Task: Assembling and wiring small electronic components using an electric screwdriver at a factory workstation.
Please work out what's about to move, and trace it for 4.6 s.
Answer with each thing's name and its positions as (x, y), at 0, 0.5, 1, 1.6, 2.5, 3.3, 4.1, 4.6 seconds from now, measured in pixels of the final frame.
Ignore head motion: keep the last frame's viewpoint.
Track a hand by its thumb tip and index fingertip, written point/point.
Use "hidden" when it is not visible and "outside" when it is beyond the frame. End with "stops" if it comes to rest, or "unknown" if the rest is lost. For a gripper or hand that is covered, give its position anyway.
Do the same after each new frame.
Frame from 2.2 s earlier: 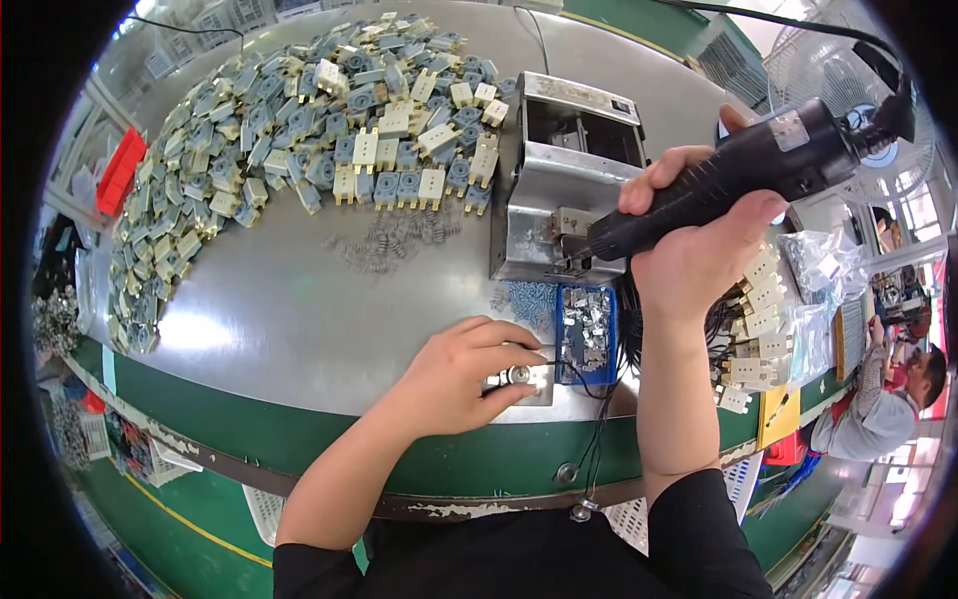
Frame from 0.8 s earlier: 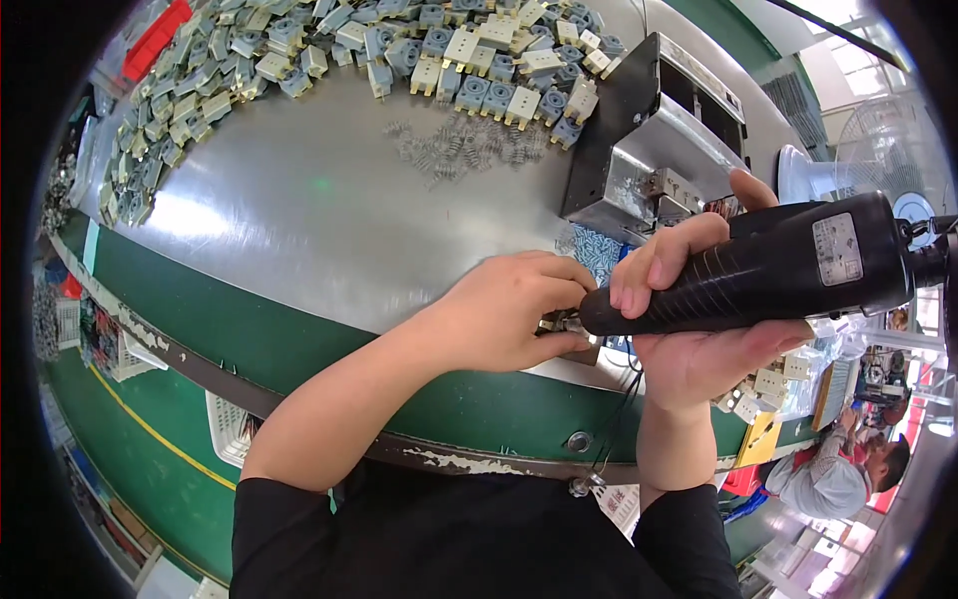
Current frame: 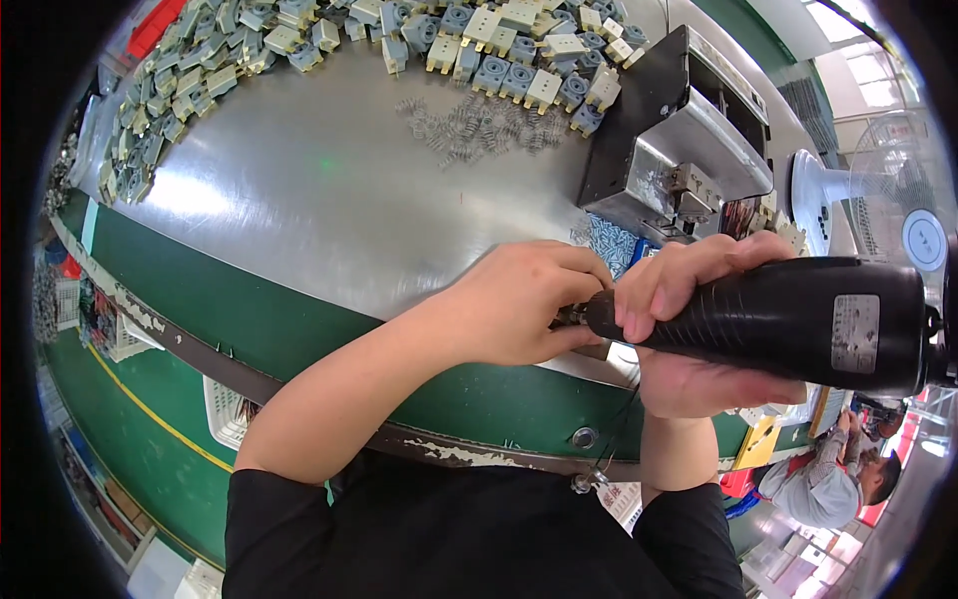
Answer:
black electric screwdriver: (763, 319) (771, 331) (780, 227) (808, 218) stops
grey and cream thermostat with metal capsule and black lead: (570, 316) (569, 315) (580, 347) (582, 340) (790, 395) (782, 403) stops
round metal capsule with black lead: (581, 484) (581, 484) (581, 484) (581, 484) (582, 480) hidden (667, 470) (595, 329)
left hand: (586, 338)/(584, 309) (582, 336)/(589, 309) (580, 362)/(596, 340) (570, 352)/(587, 324) (575, 485)/(609, 457) (568, 508)/(609, 478) (565, 497)/(584, 468) (599, 408)/(617, 319)
right hand: (798, 458)/(734, 233) (814, 446)/(757, 191) (800, 276)/(775, 164) (592, 373)/(609, 324) (792, 363)/(821, 378) (629, 391)/(622, 398) (704, 418)/(682, 401) (643, 357)/(658, 342)

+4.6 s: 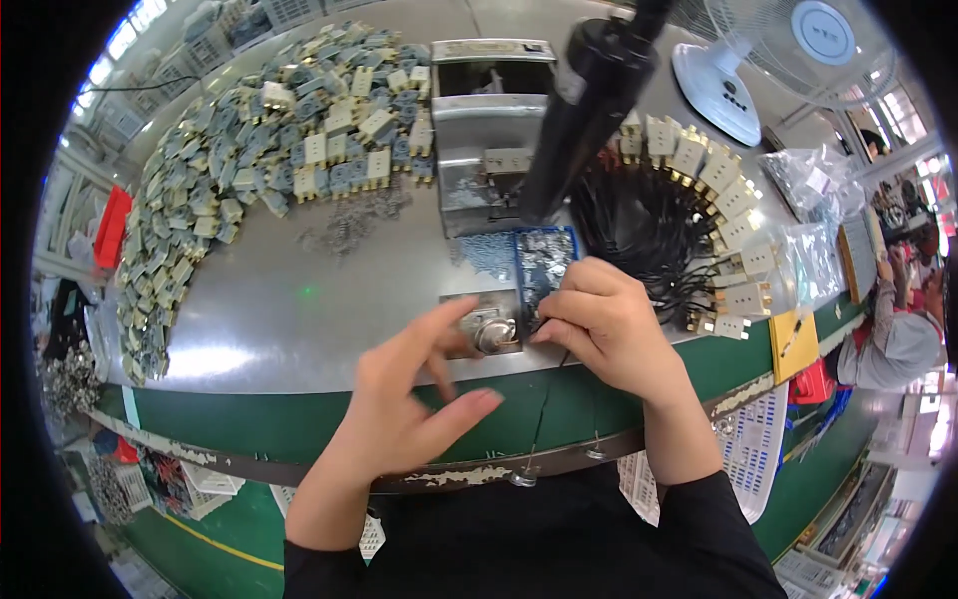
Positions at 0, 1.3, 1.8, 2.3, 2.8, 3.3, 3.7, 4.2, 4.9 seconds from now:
round metal capsule with black lead: (493, 329) hidden hidden (505, 365) (513, 372) (508, 371) (527, 389) (489, 342) (484, 309)
left hand: (489, 395)/(473, 316) (481, 347)/(483, 357) (483, 368)/(485, 362) (494, 361)/(525, 354) (517, 400)/(535, 370) (506, 391)/(516, 362) (532, 411)/(539, 396) (499, 345)/(507, 333) (476, 335)/(484, 311)
right hand: (544, 332)/(547, 313) (515, 370)/(519, 351) (533, 365)/(533, 346) (528, 362)/(529, 345) (522, 391)/(545, 374) (515, 378)/(526, 332) (528, 382)/(516, 341) (538, 353)/(501, 321) (530, 331)/(506, 291)

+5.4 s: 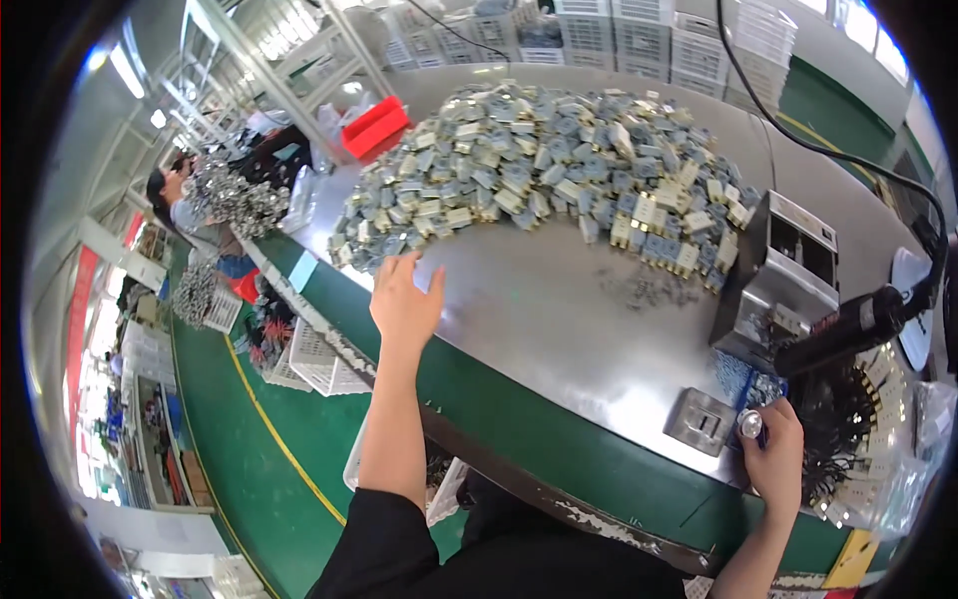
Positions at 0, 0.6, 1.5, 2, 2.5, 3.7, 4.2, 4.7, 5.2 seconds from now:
round metal capsule with black lead: (750, 424) (782, 433) (769, 452) (772, 467) (758, 458) (765, 432) (741, 426) (705, 425) (704, 425)
grey and cream thermostat housing: hidden (393, 284) (694, 393) (692, 425) stops
left hand: (442, 275)/(421, 257) (396, 289)/(381, 280) (691, 407)/(715, 372) (689, 437)/(704, 419) (702, 372)/(705, 359) (694, 434)/(707, 419) (694, 433)/(703, 415) (695, 444)/(714, 406) (694, 441)/(713, 415)
right hand: (754, 434)/(756, 418) (763, 428)/(771, 426) (761, 433)/(765, 424) (764, 442)/(772, 441) (762, 453)/(772, 442) (768, 454)/(768, 437) (751, 448)/(756, 433) (732, 438)/(729, 426) (728, 442)/(726, 429)

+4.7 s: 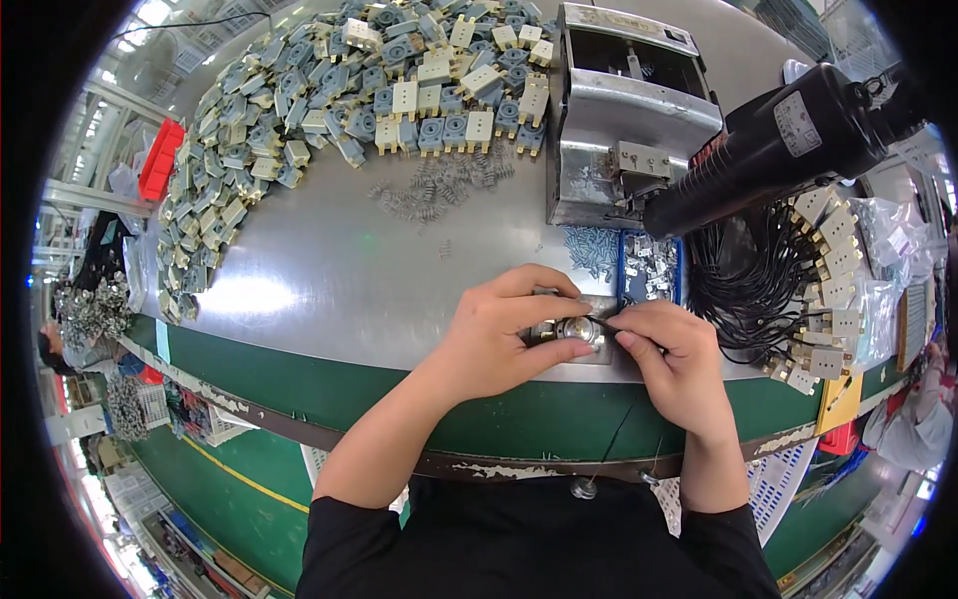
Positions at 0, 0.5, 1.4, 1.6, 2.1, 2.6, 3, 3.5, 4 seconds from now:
black electric screwdriver: (766, 154) (766, 154) (766, 154) (766, 154) (766, 154) (766, 154) (766, 154) (766, 154) (812, 118)
right hand: (625, 337)/(615, 325) (623, 340)/(613, 327) (627, 326)/(607, 305) (636, 309)/(619, 289) (616, 335)/(605, 323) (612, 318)/(595, 276) (607, 328)/(588, 282) (830, 247)/(809, 130) (912, 200)/(760, 48)

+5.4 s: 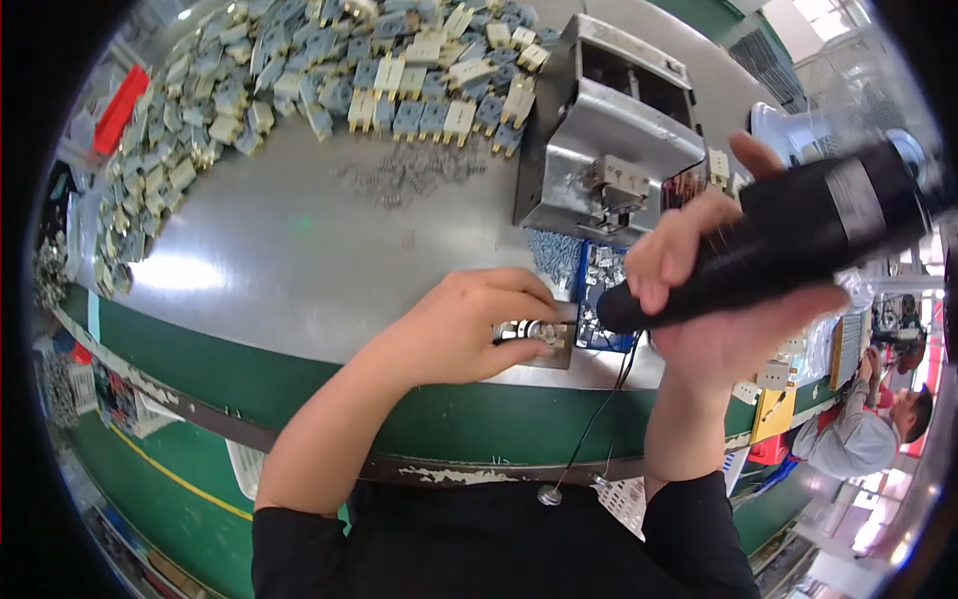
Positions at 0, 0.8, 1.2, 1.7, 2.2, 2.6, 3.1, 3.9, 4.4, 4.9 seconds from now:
black electric screwdriver: (771, 240) (736, 326) (730, 350) (804, 240) (777, 161) (772, 156) (759, 156) (711, 274) (700, 303) (668, 325)
right hand: (868, 313)/(713, 118) (804, 432)/(710, 211) (767, 474)/(687, 280) (890, 343)/(813, 122) (865, 208)/(774, 92) (861, 206)/(756, 91) (845, 203)/(746, 97) (803, 374)/(672, 147) (778, 436)/(646, 205) (743, 478)/(628, 255)

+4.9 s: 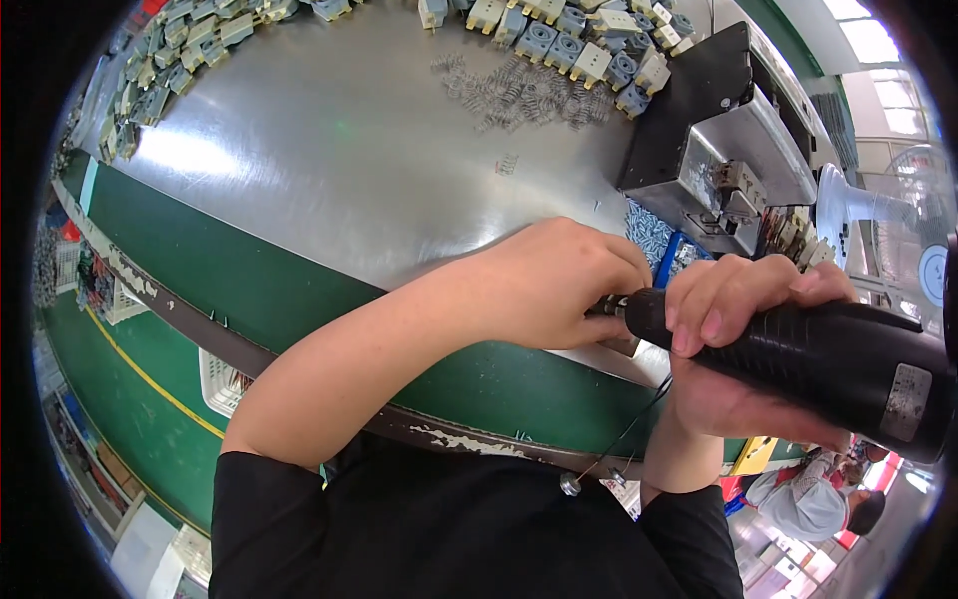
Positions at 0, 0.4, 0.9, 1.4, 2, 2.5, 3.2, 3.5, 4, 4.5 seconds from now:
black electric screwdriver: (793, 347) (851, 324) (864, 249) stops
round metal capsule with black lead: (614, 305) (625, 314) (609, 342) (621, 330) hidden hidden hidden hidden hidden hidden
grey and cream thermostat housing: (605, 307) (612, 314) (613, 347) (631, 341) (802, 393) (805, 406) stops
round metal capsule with black lead: (569, 484) (569, 484) (569, 484) (569, 484) (569, 484) (573, 498) (576, 314) (573, 342) (652, 365) (639, 417)
left hand: (613, 338)/(622, 307) (613, 331)/(640, 302) (600, 357)/(624, 336) (607, 351)/(628, 328) (578, 468)/(635, 423) (561, 507)/(582, 489) (592, 330)/(584, 306) (586, 360)/(582, 334) (646, 378)/(651, 355) (615, 435)/(637, 406)
right hand: (824, 500)/(814, 276) (905, 436)/(891, 195) (795, 357)/(812, 287) (621, 354)/(649, 317) (770, 375)/(791, 403) (728, 433)/(744, 445) (624, 359)/(635, 336) (631, 373)/(646, 355) (678, 382)/(689, 367) (663, 428)/(687, 426)

